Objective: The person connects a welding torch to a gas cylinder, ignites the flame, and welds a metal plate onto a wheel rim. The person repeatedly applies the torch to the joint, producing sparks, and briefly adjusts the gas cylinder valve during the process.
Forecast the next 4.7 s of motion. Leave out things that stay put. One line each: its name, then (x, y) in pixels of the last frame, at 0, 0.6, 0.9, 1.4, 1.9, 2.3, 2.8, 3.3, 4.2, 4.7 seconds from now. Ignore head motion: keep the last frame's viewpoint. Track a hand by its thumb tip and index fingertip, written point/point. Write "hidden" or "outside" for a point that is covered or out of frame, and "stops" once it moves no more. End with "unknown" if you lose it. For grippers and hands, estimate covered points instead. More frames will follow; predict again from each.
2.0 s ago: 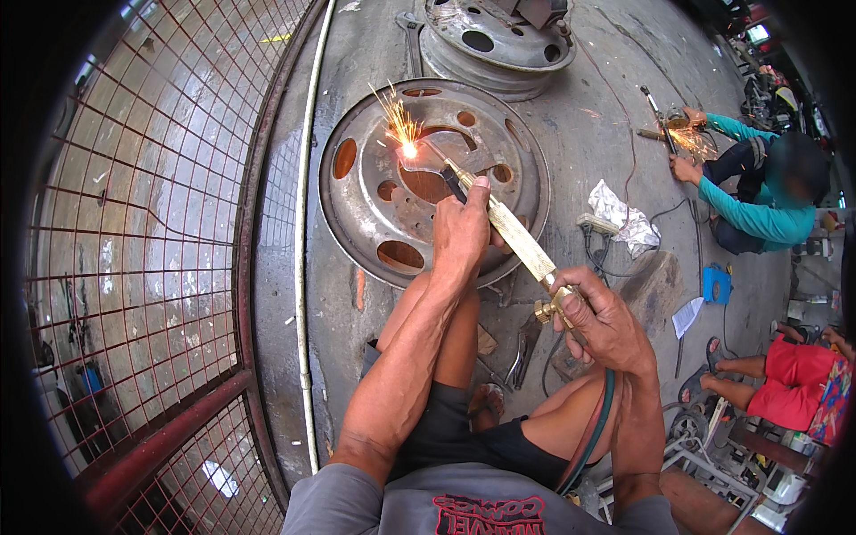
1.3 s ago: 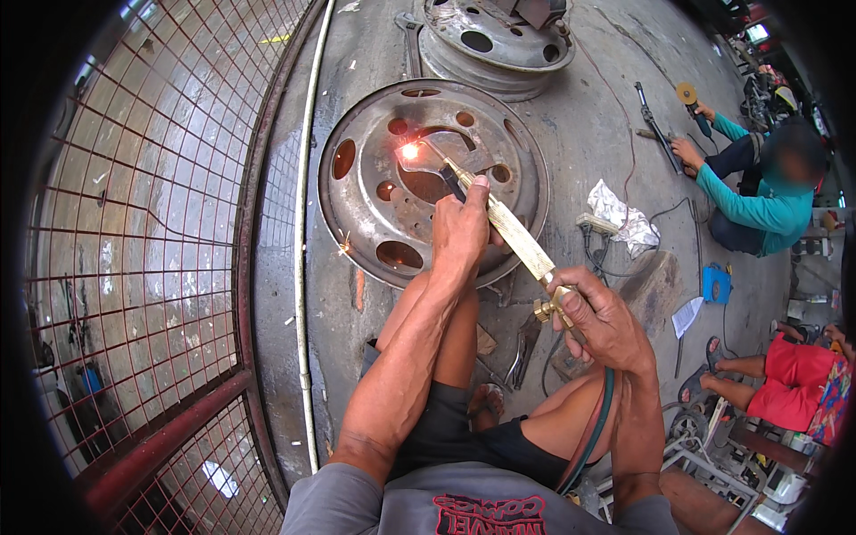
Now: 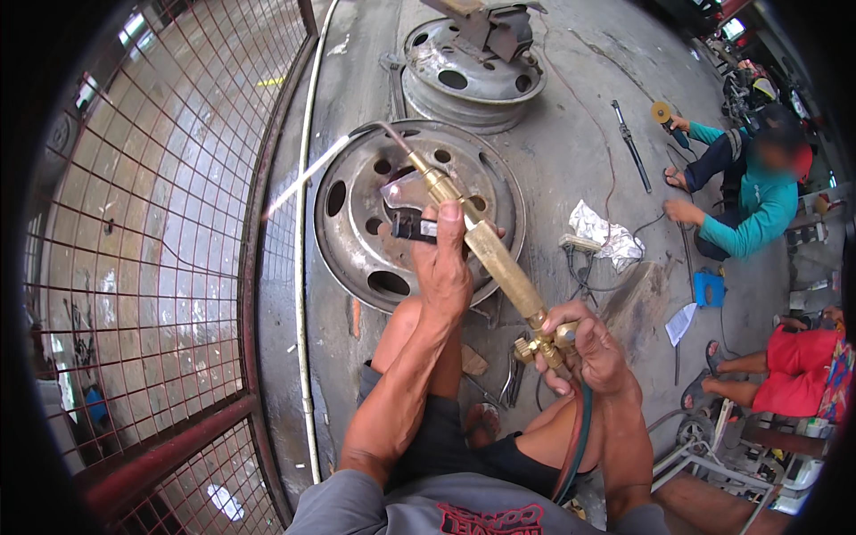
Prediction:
brass gas torch: (492, 254) (613, 295) outside outside outside outside hidden hidden hidden hidden
left hand: (446, 202)/(465, 205) (559, 171)/(544, 185) (729, 248)/(660, 273) (834, 369)/(778, 347) (812, 448)/(786, 436) (806, 452)/(783, 443) (810, 433)/(787, 425) (781, 416)/(755, 411) (785, 392)/(753, 387) unknown
right hand: (589, 326)/(546, 322) (627, 489)/(657, 337) unknown

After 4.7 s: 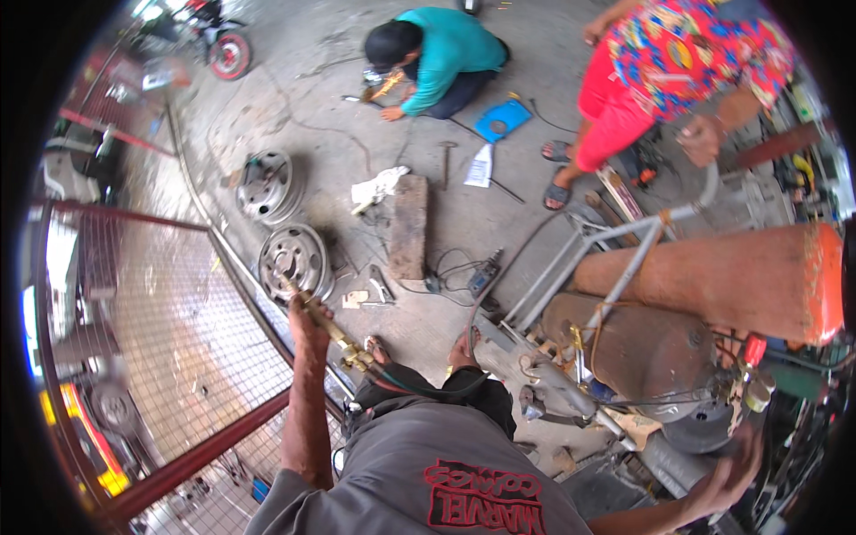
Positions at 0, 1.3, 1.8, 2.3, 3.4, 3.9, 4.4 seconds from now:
brass gas torch: (328, 325) (279, 282) (298, 258) (289, 266) (281, 269) (282, 269) (296, 274)
small black lighter: hidden (267, 283) (278, 299) (259, 272) (283, 280) (276, 274) (285, 271)
left hand: (293, 291)/(308, 288) (265, 272)/(281, 271) (283, 298)/(283, 302) (263, 278)/(261, 276) (284, 276)/(291, 279) (275, 267)/(289, 268) (288, 266)/(300, 270)
right hand: (714, 457)/(752, 435) (293, 329)/(303, 313) (309, 288)/(314, 283) (308, 290)/(304, 273) (297, 289)/(301, 282) (296, 283)/(300, 280) (308, 287)/(313, 285)

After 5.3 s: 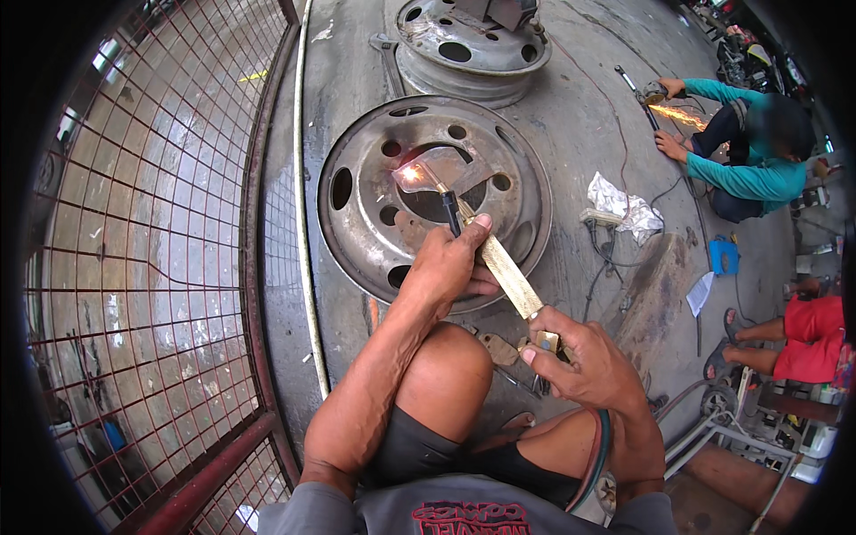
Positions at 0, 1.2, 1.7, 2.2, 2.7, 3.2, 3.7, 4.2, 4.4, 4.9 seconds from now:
right hand: (527, 353)/(534, 339) (525, 362)/(541, 319) stops

